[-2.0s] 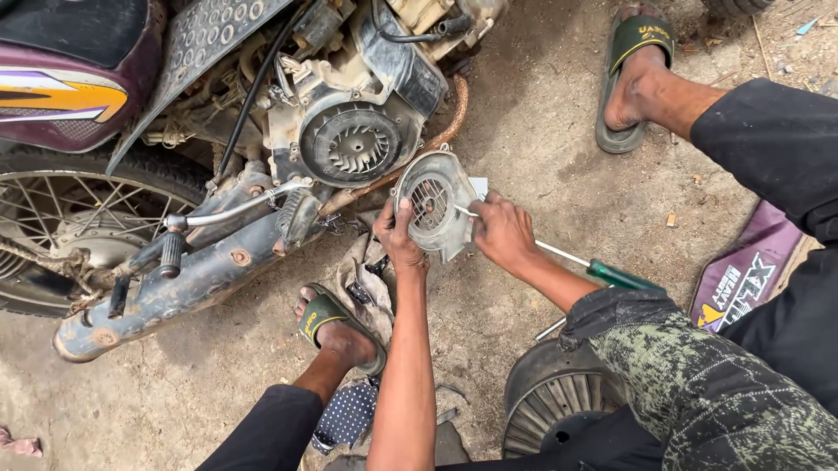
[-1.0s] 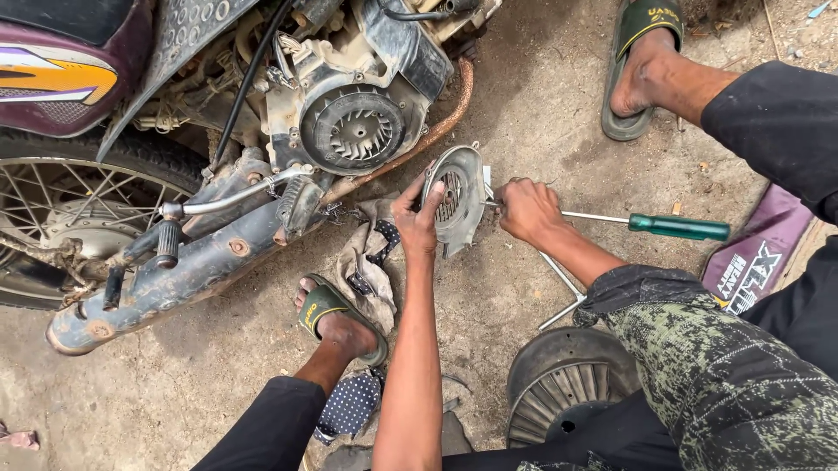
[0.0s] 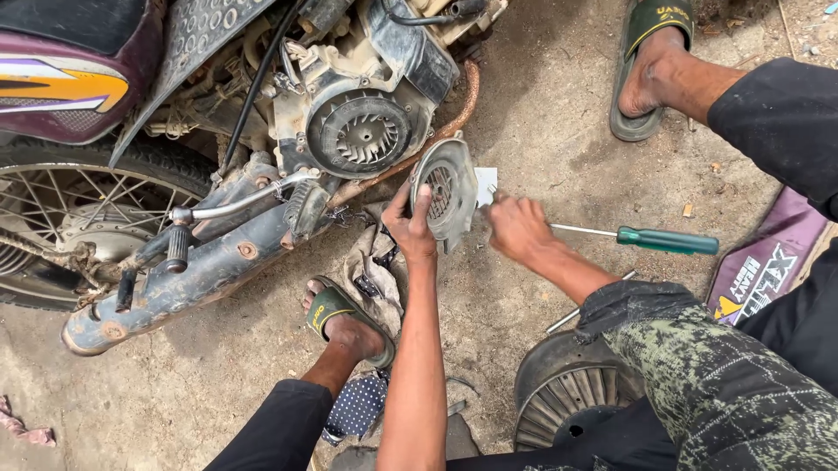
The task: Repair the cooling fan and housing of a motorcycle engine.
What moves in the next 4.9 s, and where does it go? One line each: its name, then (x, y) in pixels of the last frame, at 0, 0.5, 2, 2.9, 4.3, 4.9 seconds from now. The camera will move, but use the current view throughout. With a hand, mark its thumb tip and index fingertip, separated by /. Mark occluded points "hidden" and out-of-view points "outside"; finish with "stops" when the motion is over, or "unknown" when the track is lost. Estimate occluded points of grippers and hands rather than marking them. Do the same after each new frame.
round slotted fan cover: (444, 192) (449, 198) (388, 233) (440, 229) (459, 226) (443, 224)
navy polka-dot rag: (373, 268) (373, 268) (419, 257) (493, 275) (454, 162) (451, 158)
green-handled screwdriver: (613, 234) (623, 224) (635, 220) stops
left hand: (427, 191)/(419, 172) (430, 196)/(425, 182) (348, 229)/(355, 223) (399, 209)/(418, 207) (395, 194)/(422, 194) (383, 190)/(410, 191)
right hand: (519, 224)/(485, 213) (519, 218)/(505, 210) (429, 245)/(423, 224) (469, 214)/(480, 209) (422, 213)/(418, 208) (454, 186)/(455, 180)

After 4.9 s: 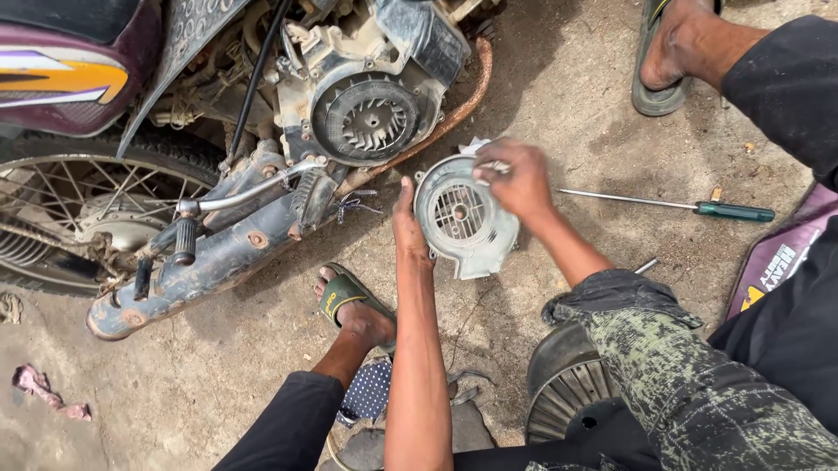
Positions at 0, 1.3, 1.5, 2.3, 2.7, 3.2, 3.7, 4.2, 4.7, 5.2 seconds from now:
round slotted fan cover: (463, 215) (445, 185) (453, 188) (470, 188) (456, 189) (450, 197) (461, 154) (420, 126) (382, 141) (388, 138)
navy polka-dot rag: (479, 149) (480, 172) (509, 189) (545, 262) (510, 209) (521, 306) stops
left hand: (401, 179)/(429, 180) (408, 170)/(432, 176) (403, 164)/(426, 179) (417, 162)/(434, 158) (411, 170)/(428, 167) (393, 177)/(411, 171) (371, 176)/(406, 159) (387, 173)/(378, 163) (365, 192)/(344, 187) (362, 185)/(344, 179)
right hand: (476, 174)/(477, 168) (447, 229)/(436, 219) (511, 242)/(494, 241) (519, 207)/(512, 191) (518, 204)/(502, 196) (508, 280)/(532, 255) (501, 196)/(498, 174) (460, 134)/(472, 98) (411, 127)/(436, 87) (420, 132)/(441, 111)

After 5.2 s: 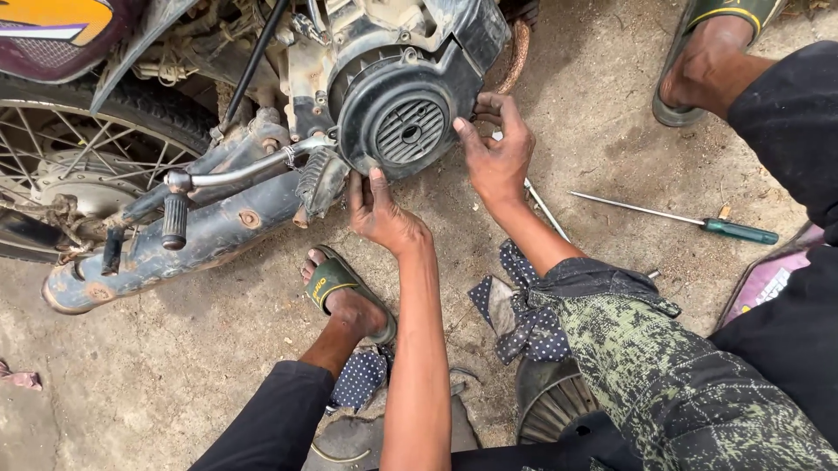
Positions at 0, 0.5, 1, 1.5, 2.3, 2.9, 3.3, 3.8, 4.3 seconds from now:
round slotted fan cover: (411, 120) (405, 118) (401, 110) (395, 103) (387, 104) (385, 99) (404, 110) stops
left hand: (377, 171)/(357, 162) (373, 172)/(359, 171) (370, 162)/(359, 161) (366, 150)/(357, 152) (397, 123)/(338, 147) (401, 126)/(341, 146) (411, 141)/(348, 146) (433, 206)/(408, 186) (475, 220)/(481, 206)
right hand: (452, 119)/(477, 97) (471, 86)/(478, 98) (468, 90)/(478, 100) (411, 114)/(451, 129) (402, 100)/(453, 111) (399, 117)/(379, 91) (529, 201)/(517, 185) (536, 285)/(536, 281) (554, 217)/(539, 211)

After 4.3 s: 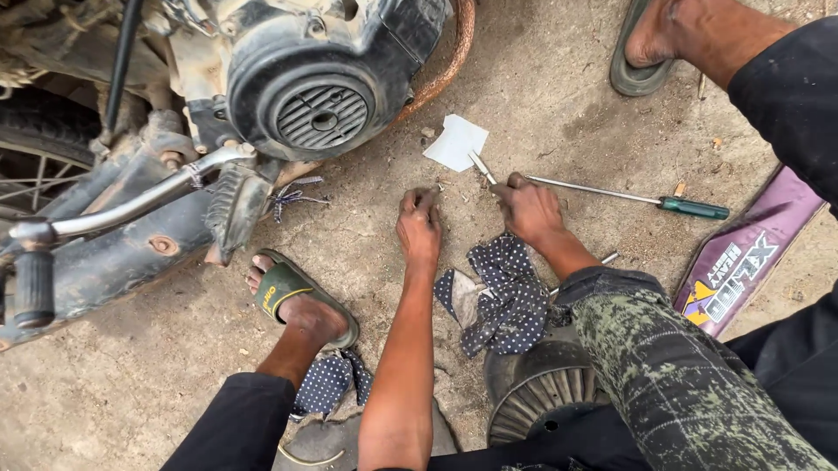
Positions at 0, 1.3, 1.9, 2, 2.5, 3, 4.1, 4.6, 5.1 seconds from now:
small metal bolt: hidden hidden hidden hidden hidden hidden (433, 203) (279, 67) (276, 53)
left hand: (429, 207)/(435, 191) (441, 211)/(444, 201) (351, 257)/(364, 261) (337, 266)/(351, 273) (300, 278)/(316, 280) (422, 305)/(416, 311) (423, 194)/(428, 190) (320, 140)/(249, 113) (326, 129)/(257, 98)
right hand: (513, 199)/(497, 193) (483, 225)/(477, 216) (489, 231)/(481, 222) (483, 243)/(475, 237) (462, 275)/(452, 270) (474, 278)/(461, 270) (435, 209)/(430, 199) (294, 74)/(286, 68) (285, 52)/(280, 46)

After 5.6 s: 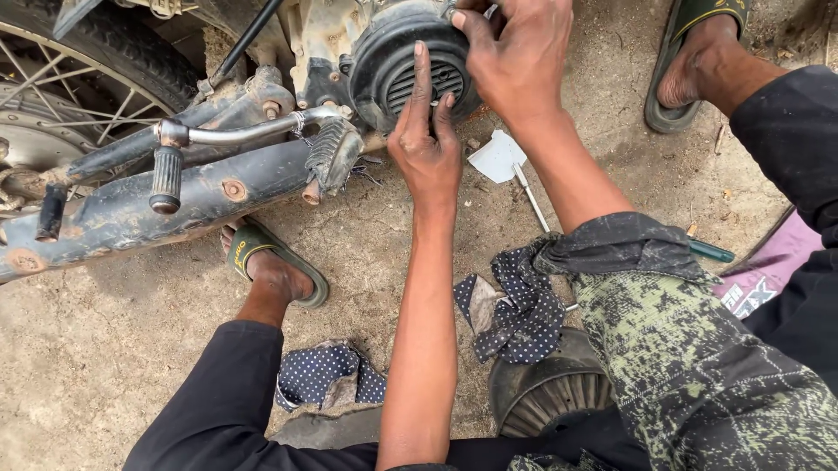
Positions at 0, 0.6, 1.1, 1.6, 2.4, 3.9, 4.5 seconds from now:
left hand: (442, 98)/(420, 49) (441, 97)/(417, 48) (441, 96)/(414, 47) (442, 97)/(414, 47) (373, 102)/(350, 71) (385, 113)/(336, 72) (390, 108)/(337, 70)

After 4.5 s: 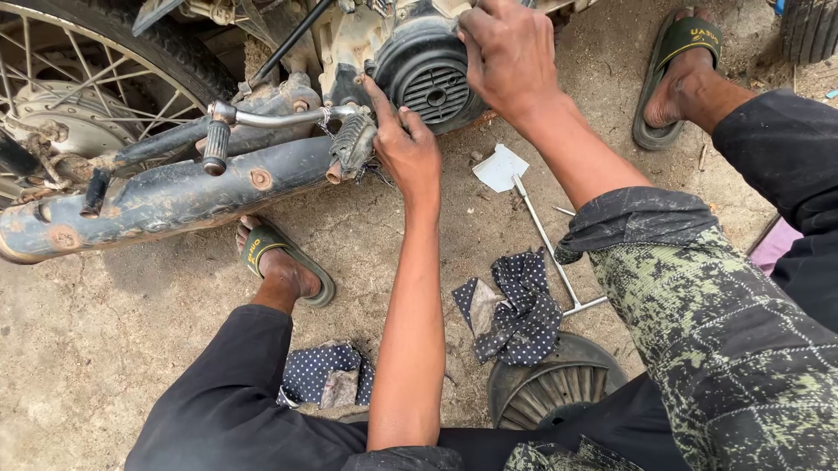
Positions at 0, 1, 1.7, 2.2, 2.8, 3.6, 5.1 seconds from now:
small metal bolt: hidden hidden (494, 146) (491, 114) (491, 113) (495, 111) (499, 108)
left hand: (403, 114)/(360, 80) (433, 138)/(398, 110) (473, 141)/(483, 138) (464, 129)/(462, 131) (467, 130)/(466, 132) (468, 130)/(468, 133) (409, 169)/(411, 147)
right hand: (472, 32)/(472, 28) (497, 151)/(487, 141) (494, 152)/(497, 147) (482, 123)/(493, 120) (487, 117)/(498, 117) (492, 117)/(499, 122) (423, 185)/(425, 171)

